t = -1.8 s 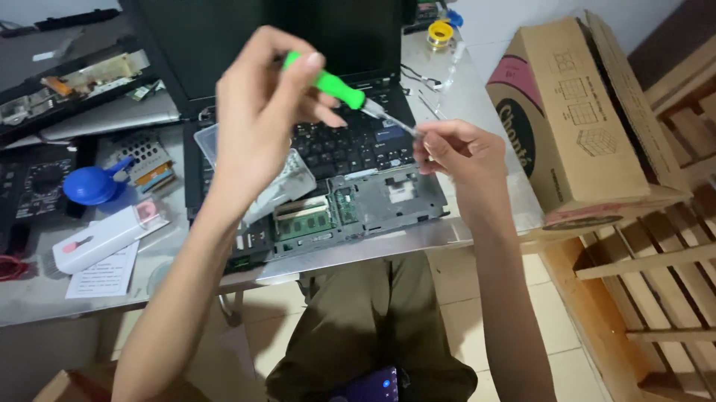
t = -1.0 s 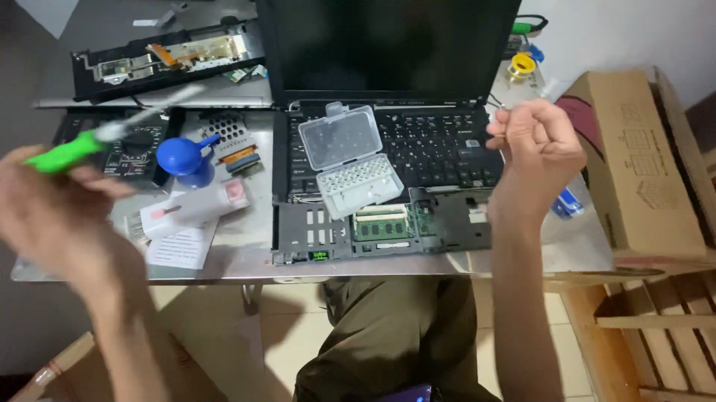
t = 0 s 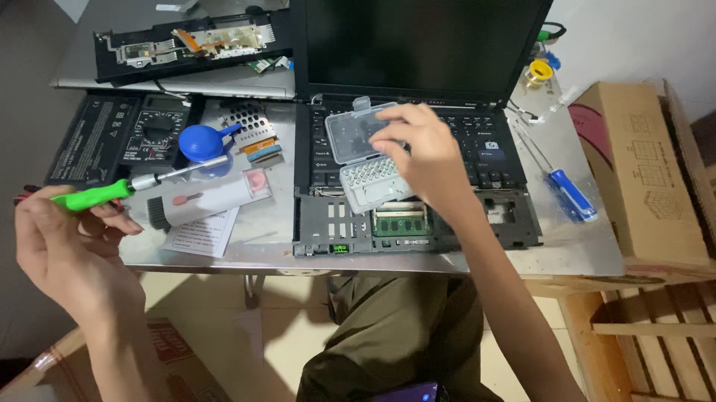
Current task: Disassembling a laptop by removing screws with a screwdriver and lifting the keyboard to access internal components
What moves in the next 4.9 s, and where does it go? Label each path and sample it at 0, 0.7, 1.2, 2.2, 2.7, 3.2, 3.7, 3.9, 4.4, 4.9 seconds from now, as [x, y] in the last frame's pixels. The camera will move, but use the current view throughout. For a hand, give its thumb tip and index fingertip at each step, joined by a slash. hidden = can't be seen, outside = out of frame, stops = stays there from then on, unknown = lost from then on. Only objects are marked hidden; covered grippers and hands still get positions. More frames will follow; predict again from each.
green-handled screwdriver: [130, 185] [185, 174] [188, 175] [186, 176] [186, 179] [230, 177] [336, 175] [356, 170] [400, 173] [475, 158]
small metal screwdriver bit: hidden hidden hidden hidden hidden [424, 121] [451, 140] [468, 138] [515, 151] [569, 155]
left hand: [40, 202]/[78, 196] [104, 185]/[129, 185] [107, 187]/[133, 187] [106, 189]/[131, 188] [107, 193]/[131, 190] [160, 191]/[175, 197] [270, 183]/[278, 185] [293, 181]/[299, 187] [346, 178]/[340, 191] [430, 148]/[426, 157]
right hand: [380, 142]/[372, 144] [386, 155]/[388, 162] [410, 135]/[400, 142] [407, 137]/[401, 144] [388, 156]/[390, 162] [438, 110]/[433, 117] [468, 133]/[458, 143] [487, 130]/[473, 142] [525, 146]/[505, 150] [606, 157]/[565, 151]

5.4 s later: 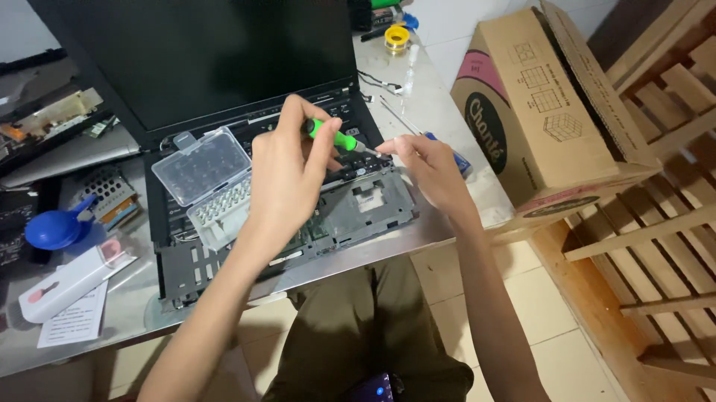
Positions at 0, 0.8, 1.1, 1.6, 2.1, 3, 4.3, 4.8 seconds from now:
green-handled screwdriver: [349, 143] [360, 122] [366, 117] [391, 114] [386, 116] [393, 120] [392, 110] [397, 113]
left hand: [339, 124]/[333, 126] [366, 86]/[349, 97] [375, 84]/[356, 84] [414, 88]/[392, 76] [406, 90]/[395, 80] [392, 98]/[424, 82] [425, 91]/[385, 68] [385, 97]/[410, 85]
right hand: [400, 142]/[379, 151] [381, 151]/[376, 157] [383, 151]/[377, 157] [388, 150]/[384, 157] [377, 152]/[389, 157] [389, 146]/[380, 155] stops

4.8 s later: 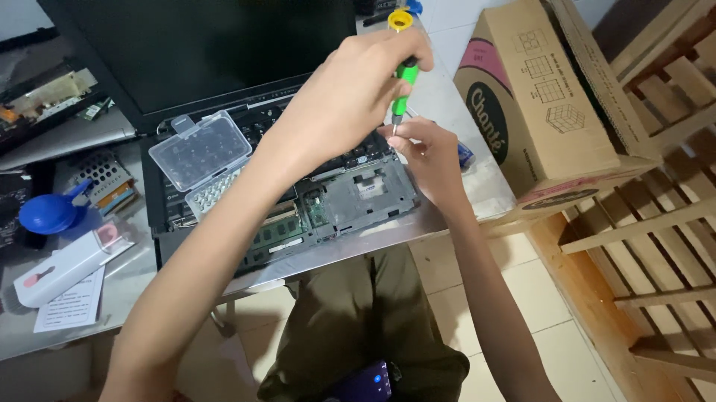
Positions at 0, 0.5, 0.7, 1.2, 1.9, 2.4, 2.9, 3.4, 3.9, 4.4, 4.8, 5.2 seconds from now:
green-handled screwdriver: [401, 100] [387, 104] [376, 102] [354, 107] [346, 113] [242, 122] outside outside outside outside outside [164, 232]
clear plastic screwdriver bit case: [209, 173] [209, 173] [209, 173] [209, 173] [209, 173] [209, 173] [209, 173] [209, 173] [209, 173] [209, 173] [212, 178] [225, 177]
white and pink cleaning brush: [72, 264] [72, 264] [72, 264] [72, 264] [72, 264] [72, 264] [72, 264] [54, 267] [12, 269] [7, 263] outside outside
white printed instruction leaflet: [69, 300] [69, 300] [69, 300] [69, 300] [69, 300] [69, 300] [69, 300] [56, 317] [47, 305] [26, 298] stops
left hand: [389, 83]/[416, 70] [396, 87]/[381, 66] [386, 82]/[372, 56] [364, 84]/[345, 63] [356, 93]/[336, 72] [221, 106]/[213, 85] outside [32, 311]/outside [19, 298]/outside [22, 291]/outside [41, 261]/[42, 239] [190, 217]/[189, 199]
right hand: [390, 138]/[385, 140] [387, 156]/[394, 154] [388, 154]/[394, 155] [391, 151]/[393, 155] [394, 147]/[399, 153] [365, 145]/[368, 161] [124, 292]/[134, 300] [88, 292]/[78, 294] [90, 290]/[93, 289] [99, 278]/[84, 264] [244, 227]/[231, 194] [253, 216]/[261, 209]

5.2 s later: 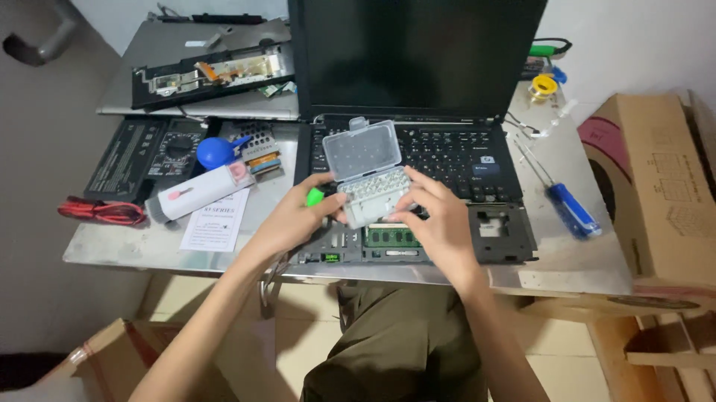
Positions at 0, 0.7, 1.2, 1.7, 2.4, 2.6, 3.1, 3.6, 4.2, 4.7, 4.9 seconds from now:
green-handled screwdriver: [310, 204] [243, 244] [144, 260] [124, 264] [135, 265] [138, 262] [126, 214] [122, 212] [117, 210] [115, 196] [111, 192]
clear plastic screwdriver bit case: [369, 174] [294, 169] [177, 162] [155, 169] [157, 170] [161, 163] [167, 132] [157, 132] [153, 132] [155, 121] [151, 120]
black laptop keyboard: [416, 160] [407, 160] [409, 153] [407, 146] [462, 49] [432, 52] [404, 163] [407, 155] [411, 155] stops
left hand: [340, 199]/[334, 183] [276, 195]/[272, 200] [161, 197]/[156, 207] [137, 201]/[133, 211] [144, 200]/[135, 216] [149, 194]/[131, 218] [150, 155]/[143, 170] [142, 151]/[134, 162] [138, 148]/[118, 166] [138, 140]/[130, 147] [135, 138]/[130, 145]
right hand: [390, 215]/[401, 212] [399, 219]/[410, 179] [414, 187]/[409, 174] [428, 162]/[399, 146] [526, 104]/[513, 68] [518, 111]/[505, 76] [424, 184]/[395, 168] [418, 204]/[395, 165] [420, 206]/[399, 164] [424, 212]/[400, 172] [426, 213]/[399, 175]

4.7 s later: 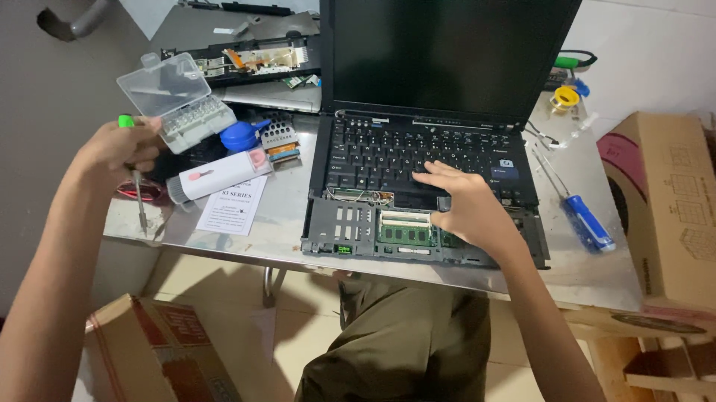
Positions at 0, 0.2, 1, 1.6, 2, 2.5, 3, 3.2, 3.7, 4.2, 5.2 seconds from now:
green-handled screwdriver: [135, 173] [131, 170] [115, 130] [216, 207] [217, 205] [221, 220] [202, 241] [203, 241] [87, 251] [119, 275] [230, 231]
black laptop keyboard: [427, 160] [428, 162] [424, 162] [425, 163] [423, 142] [425, 163] [436, 122] [424, 124] [232, 174] [376, 144] outside
left hand: [162, 121]/[154, 127] [159, 119]/[154, 126] [148, 132]/[148, 151] [240, 217]/[237, 208] [238, 207]/[233, 202] [248, 216]/[244, 225] [234, 208]/[230, 231] [233, 206]/[230, 230] [113, 213]/[122, 240] [137, 228]/[132, 245] [266, 216]/[251, 239]
right hand: [436, 215]/[415, 174] [438, 216]/[414, 176] [434, 219]/[414, 185] [419, 219]/[408, 184] [432, 170]/[419, 157] [393, 214]/[404, 166] [421, 134]/[424, 107] [419, 128]/[419, 121] [251, 180]/[229, 185] [418, 164]/[395, 155] [701, 289]/[711, 254]

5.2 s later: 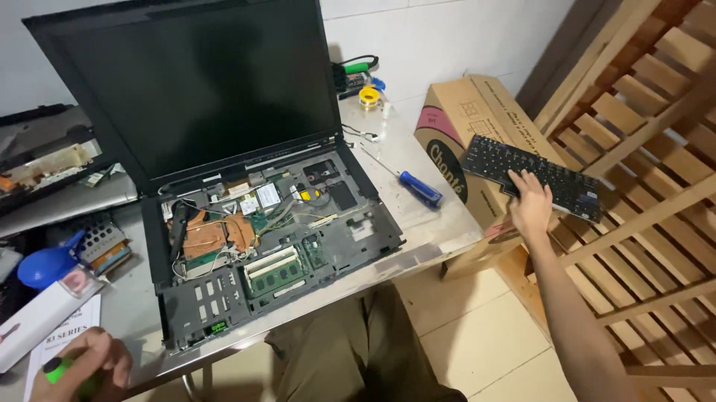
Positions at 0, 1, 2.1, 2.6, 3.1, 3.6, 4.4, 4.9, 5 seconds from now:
green-handled screwdriver: [69, 375] [290, 320] [309, 307] [245, 279] [248, 283] [248, 283] [266, 285] [263, 274] [263, 274]
black laptop keyboard: [530, 178] [513, 177] stops
left hand: [113, 333]/[106, 367] [326, 278]/[331, 284] [328, 250]/[321, 253] [164, 243]/[188, 275] [161, 259]/[191, 286] [163, 264]/[194, 289] [219, 265]/[248, 293] [227, 248]/[251, 271] [225, 247]/[250, 272]
right hand: [520, 194]/[513, 167] [328, 283]/[328, 272] [337, 242]/[340, 248] [344, 289]/[345, 284] [345, 294]/[348, 282] [343, 292]/[346, 282] [354, 270]/[361, 264] [356, 270]/[360, 256] [354, 271]/[359, 253]

